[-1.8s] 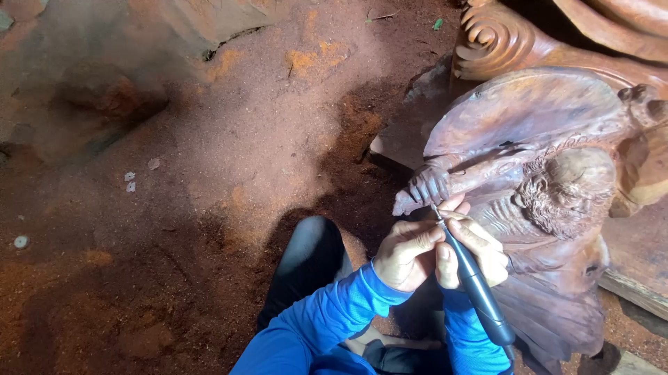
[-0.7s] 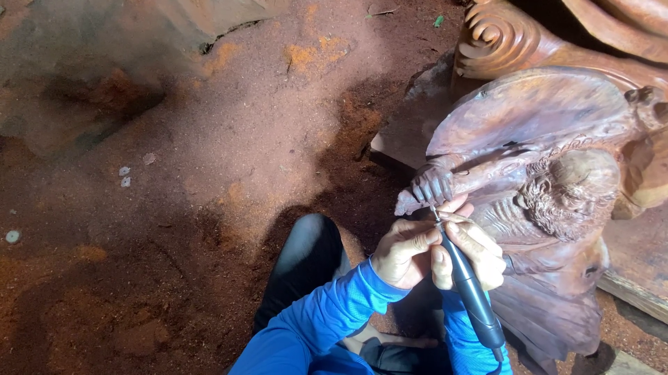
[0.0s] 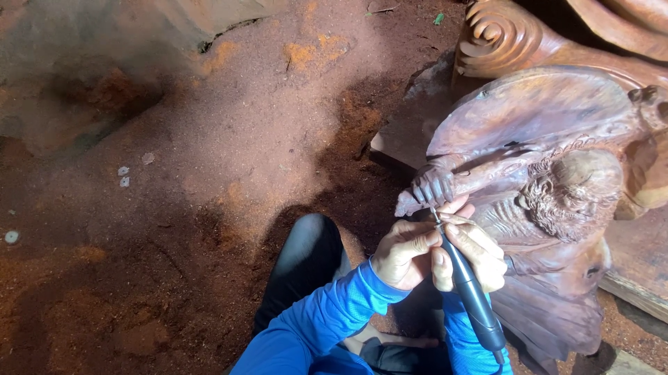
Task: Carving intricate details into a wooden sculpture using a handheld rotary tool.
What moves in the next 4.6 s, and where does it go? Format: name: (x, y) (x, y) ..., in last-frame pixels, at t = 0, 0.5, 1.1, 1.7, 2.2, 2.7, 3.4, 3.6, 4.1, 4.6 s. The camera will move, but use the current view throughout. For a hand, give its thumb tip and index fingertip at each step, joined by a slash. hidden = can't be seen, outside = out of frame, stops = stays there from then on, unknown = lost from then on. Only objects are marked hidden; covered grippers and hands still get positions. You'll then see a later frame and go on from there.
dark handheld rotary carving tool: (469, 288) (469, 287) (471, 287) (471, 286) (468, 285) (468, 285) (469, 285) (476, 284) (474, 276) (476, 272)
left hand: (444, 228)/(459, 213) (445, 231)/(458, 214) (442, 234)/(454, 221) (446, 236)/(457, 223) (446, 236)/(459, 219) (444, 234)/(456, 215) (442, 237)/(451, 229) (448, 240)/(460, 229) (452, 247)/(465, 239) (454, 236)/(463, 227)
right hand: (433, 250)/(445, 223) (436, 252)/(447, 224) (435, 252)/(447, 223) (436, 257)/(452, 222) (434, 256)/(449, 222) (434, 256)/(449, 222) (436, 255)/(449, 221) (443, 260)/(455, 224) (469, 294)/(469, 249) (465, 283)/(468, 241)

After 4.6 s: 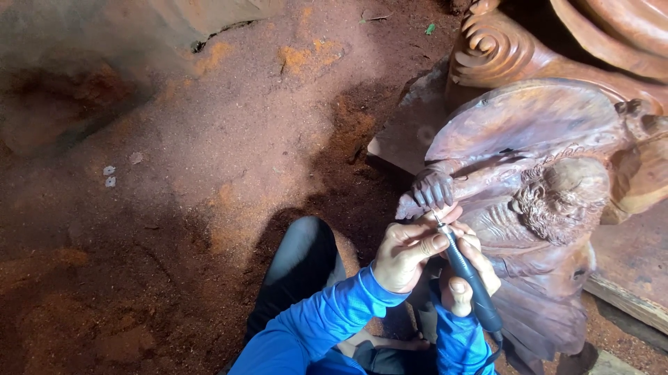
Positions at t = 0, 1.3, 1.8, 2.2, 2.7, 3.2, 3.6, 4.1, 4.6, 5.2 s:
dark handheld rotary carving tool: (469, 276) (468, 273) (471, 303) (470, 298) (469, 294) (468, 292) (474, 298) (459, 292) (452, 290) (453, 291)
left hand: (449, 239)/(457, 231) (450, 236)/(455, 227) (440, 254)/(441, 258) (440, 250)/(450, 228) (436, 243)/(439, 242) (434, 241)/(438, 239) (449, 252)/(462, 245) (439, 247)/(453, 244) (441, 241)/(453, 234) (447, 238)/(450, 238)
right hand: (457, 287)/(460, 245) (452, 278)/(463, 248) (438, 266)/(450, 243) (450, 281)/(461, 255) (453, 243)/(461, 228) (447, 223)/(461, 203) (446, 262)/(458, 240) (440, 264)/(457, 232) (438, 261)/(456, 230) (458, 264)/(473, 242)

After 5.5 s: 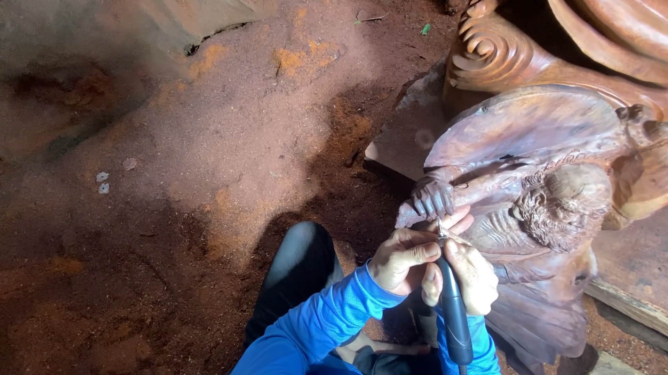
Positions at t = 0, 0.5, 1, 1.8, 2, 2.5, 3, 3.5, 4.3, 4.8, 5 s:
dark handheld rotary carving tool: (453, 299) (454, 300) (455, 298) (455, 302) (457, 303) (494, 306) (490, 306) stops
left hand: (438, 252)/(439, 258) (448, 254)/(446, 264) (451, 252)/(446, 263) (439, 254)/(440, 254) (438, 256)/(441, 254) (452, 264)/(456, 256) (450, 258)/(461, 248) (449, 257)/(460, 248) (454, 269)/(463, 261) (449, 260)/(461, 249) (451, 260)/(463, 248)
right hand: (459, 276)/(475, 253) (465, 292)/(483, 269) (431, 270)/(455, 240) (427, 275)/(453, 244) (432, 273)/(453, 244) (457, 273)/(465, 246) (456, 266)/(465, 243) (454, 266)/(463, 241) (463, 280)/(469, 249) (457, 271)/(463, 243) (457, 269)/(465, 240)

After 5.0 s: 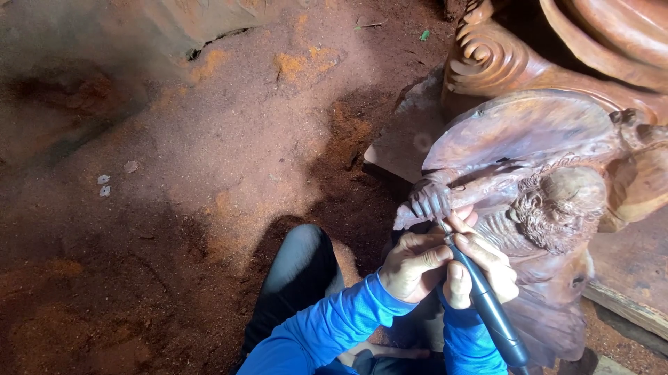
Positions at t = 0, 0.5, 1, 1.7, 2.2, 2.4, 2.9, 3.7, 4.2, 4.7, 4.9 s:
left hand: (447, 254)/(459, 242) (446, 254)/(459, 242) (446, 255)/(463, 231) (446, 253)/(458, 249) (446, 252)/(467, 229) (446, 253)/(462, 238) (446, 252)/(466, 231) (440, 256)/(460, 239) (441, 255)/(448, 250) (442, 256)/(451, 257) (442, 255)/(443, 258)

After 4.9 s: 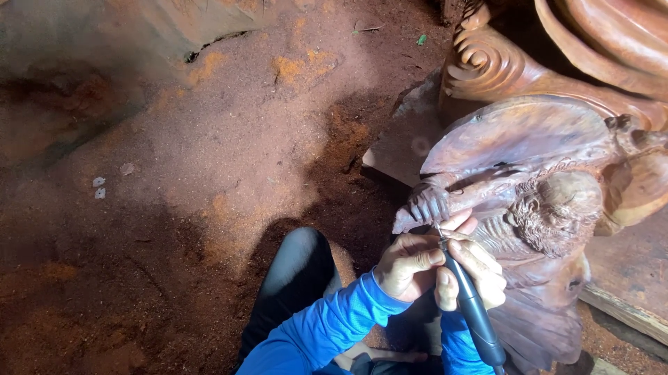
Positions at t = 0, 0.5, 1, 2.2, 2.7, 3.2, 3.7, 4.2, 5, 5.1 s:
left hand: (439, 258)/(440, 261) (441, 259)/(441, 260) (452, 254)/(455, 252) (441, 268)/(453, 259) (442, 261)/(453, 253) (441, 257)/(450, 250) (448, 260)/(459, 254) stops
right hand: (439, 269)/(452, 239) (442, 270)/(453, 239) (437, 268)/(449, 236) (440, 278)/(455, 249) (445, 269)/(455, 244) (444, 267)/(455, 240) (455, 270)/(466, 241) (448, 276)/(462, 243) stops

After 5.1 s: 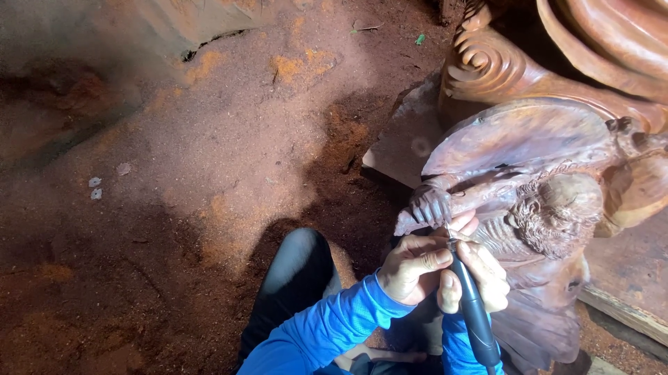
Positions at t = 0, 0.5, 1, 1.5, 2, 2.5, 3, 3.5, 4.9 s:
dark handheld rotary carving tool: (472, 300) (472, 301) (472, 301) (471, 301) (472, 303) (496, 302) stops
right hand: (447, 273)/(462, 239) (447, 273)/(461, 241) (446, 273)/(460, 240) (444, 274)/(461, 241) (447, 276)/(463, 245) (468, 272)/(469, 246) (463, 266)/(468, 241) stops

